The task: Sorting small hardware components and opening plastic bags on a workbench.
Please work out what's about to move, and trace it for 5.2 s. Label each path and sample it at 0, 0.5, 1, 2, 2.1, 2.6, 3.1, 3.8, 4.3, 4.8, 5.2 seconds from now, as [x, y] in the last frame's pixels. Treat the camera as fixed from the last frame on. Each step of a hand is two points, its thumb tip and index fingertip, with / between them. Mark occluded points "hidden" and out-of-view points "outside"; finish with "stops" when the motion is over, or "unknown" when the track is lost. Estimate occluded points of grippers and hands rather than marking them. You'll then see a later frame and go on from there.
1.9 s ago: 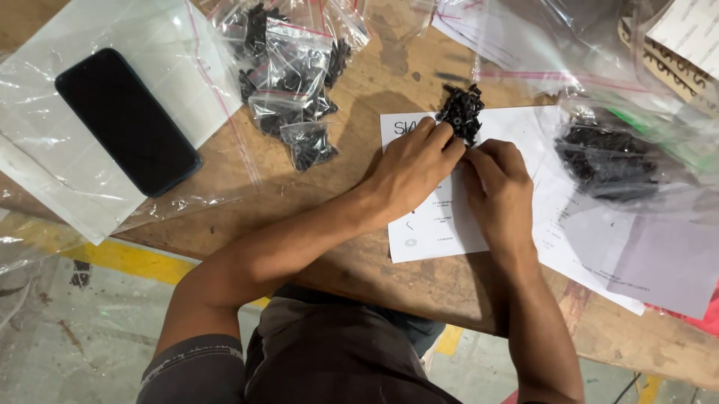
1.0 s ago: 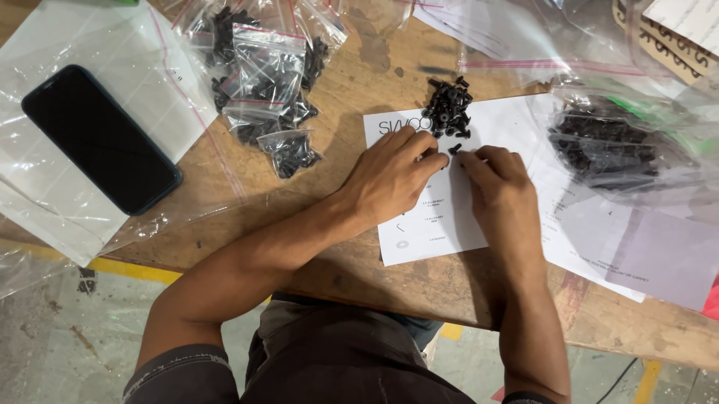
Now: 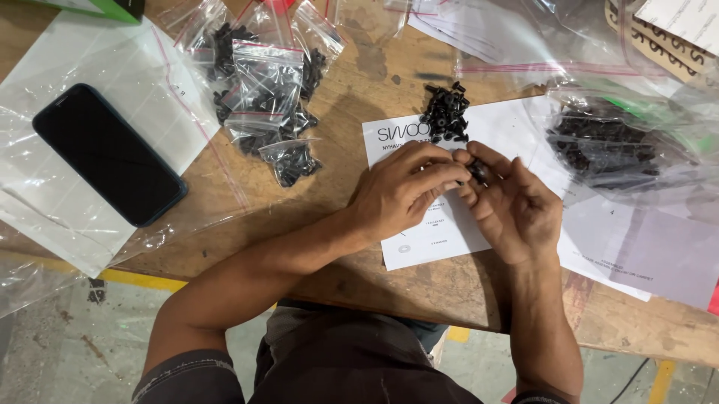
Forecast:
small bunch of black screws: [479, 172] [523, 177] [527, 181] [535, 191] stops
small bunch of black screws: hidden hidden hidden hidden hidden hidden [472, 150] [481, 158] [483, 158] [492, 180] [500, 198]
left hand: [451, 186]/[464, 174] [450, 184]/[457, 150] [448, 177]/[457, 150] [433, 167]/[443, 141] [433, 167]/[443, 139] [430, 150]/[454, 123] [431, 147]/[457, 131] [427, 140]/[436, 134] [439, 140]/[445, 131] [447, 151]/[454, 137] [444, 183]/[461, 179]
right hand: [520, 161]/[477, 148] [517, 188]/[511, 163] [509, 202]/[520, 173] [444, 165]/[468, 122] [451, 159]/[470, 123] [457, 157]/[468, 133] [465, 154]/[471, 135] [470, 161]/[472, 149] [475, 164]/[480, 152] [475, 158]/[476, 151] [466, 153]/[446, 153]

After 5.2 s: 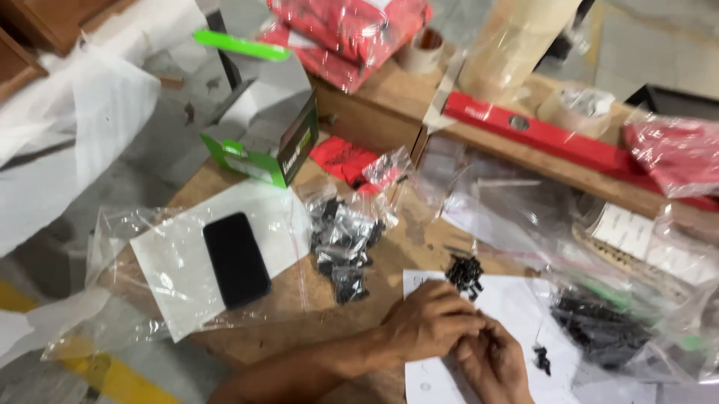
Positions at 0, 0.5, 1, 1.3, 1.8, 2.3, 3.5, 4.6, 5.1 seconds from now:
small bunch of black screws: [513, 361] [522, 384] [571, 403] outside stops
left hand: [466, 328]/[478, 323] [465, 290]/[464, 277] [463, 288]/[466, 282] [456, 288]/[458, 283] [453, 286]/[456, 281] [458, 306]/[467, 291] [450, 305]/[459, 290] [450, 307]/[459, 293] [458, 313]/[469, 299]
right hand: [486, 321]/[470, 317] [587, 391]/[526, 359] outside/[603, 395] outside outside [475, 308]/[482, 291] [510, 319]/[509, 313] [481, 318]/[487, 305] outside

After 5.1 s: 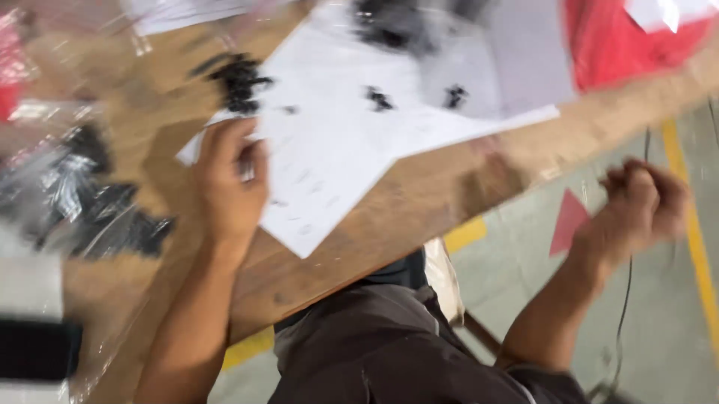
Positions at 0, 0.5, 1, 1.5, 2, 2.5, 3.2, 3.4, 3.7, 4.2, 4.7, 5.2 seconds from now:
small bunch of black screws: hidden hidden hidden hidden hidden hidden [279, 113] [257, 128] [249, 125] stops
left hand: [263, 144]/[254, 122] [234, 159]/[220, 141] [249, 142]/[234, 125] [242, 125]/[232, 106] [239, 138]/[224, 121] [234, 148]/[215, 126] [234, 150]/[214, 128] [237, 150]/[214, 126] stops
right hand: [640, 174]/[643, 168] [508, 151]/[505, 157] [501, 160]/[502, 158] [598, 176]/[608, 162] [279, 119]/[256, 84] [240, 110]/[216, 81] [257, 125]/[244, 116] [255, 136]/[233, 129] [256, 134]/[234, 109] [262, 122]/[233, 109] [225, 104]/[212, 96] [266, 121]/[238, 107]

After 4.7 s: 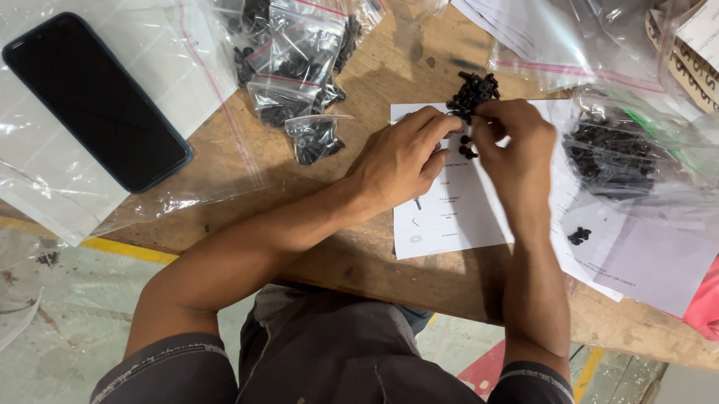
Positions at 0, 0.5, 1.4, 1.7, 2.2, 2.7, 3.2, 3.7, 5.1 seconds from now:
small bunch of black screws: [466, 147] [469, 146] hidden hidden [544, 147] [544, 147] [544, 147] [538, 148] [543, 150]
left hand: [443, 153]/[453, 124] [444, 152]/[453, 125] [454, 148]/[468, 120] [451, 147]/[463, 121] [456, 150]/[469, 123] [447, 148]/[456, 123] stops
right hand: [479, 121]/[480, 108] [488, 156]/[482, 130] [529, 167]/[517, 158] [538, 149]/[536, 139] [613, 187]/[625, 167] [495, 134]/[498, 110] [563, 161]/[569, 151] [548, 148]/[553, 144] [539, 189]/[542, 177]

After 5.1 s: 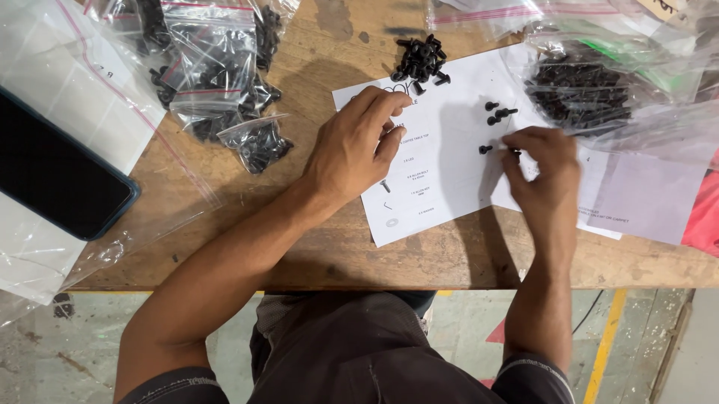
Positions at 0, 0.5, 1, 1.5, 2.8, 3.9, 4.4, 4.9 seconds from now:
small bunch of black screws: hidden hidden hidden hidden [408, 101] [393, 107] [374, 101] [377, 103]
left hand: [401, 132]/[404, 103] [401, 130]/[404, 102] [400, 129]/[404, 101] [397, 127]/[400, 101] [393, 134]/[396, 101] [388, 121]/[400, 97] [381, 109]/[389, 94] [384, 112]/[391, 97]
right hand: [505, 154]/[506, 140] [546, 157]/[541, 145] [546, 159]/[557, 133] [466, 182]/[463, 159] [412, 111]/[412, 91] [427, 95]/[428, 74] [424, 88]/[423, 58] [433, 92]/[433, 76]

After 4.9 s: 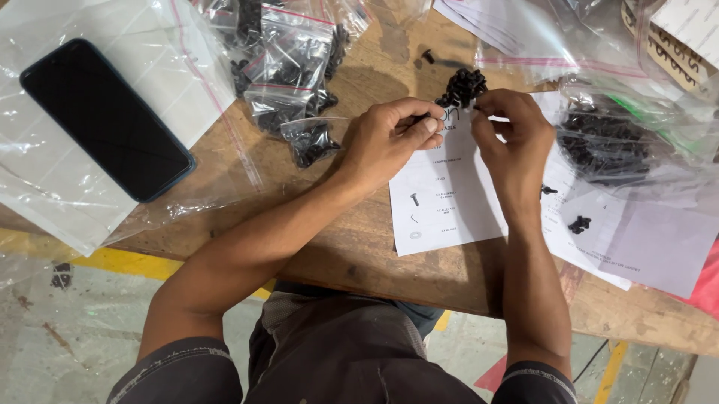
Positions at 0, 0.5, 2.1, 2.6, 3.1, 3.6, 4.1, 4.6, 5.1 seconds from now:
small bunch of black screws: [425, 118] hidden [469, 128] [423, 122] [465, 156] [458, 153] [457, 153] [456, 139] [451, 148]
left hand: [430, 127]/[438, 115] [440, 126]/[448, 117] [474, 132]/[483, 122] [421, 93]/[449, 98] [434, 154]/[459, 129] [440, 162]/[461, 126] [439, 154]/[468, 120] [438, 147]/[460, 119] [432, 147]/[445, 108]
right hand: [477, 115]/[480, 101] [660, 393]/[644, 376] unknown

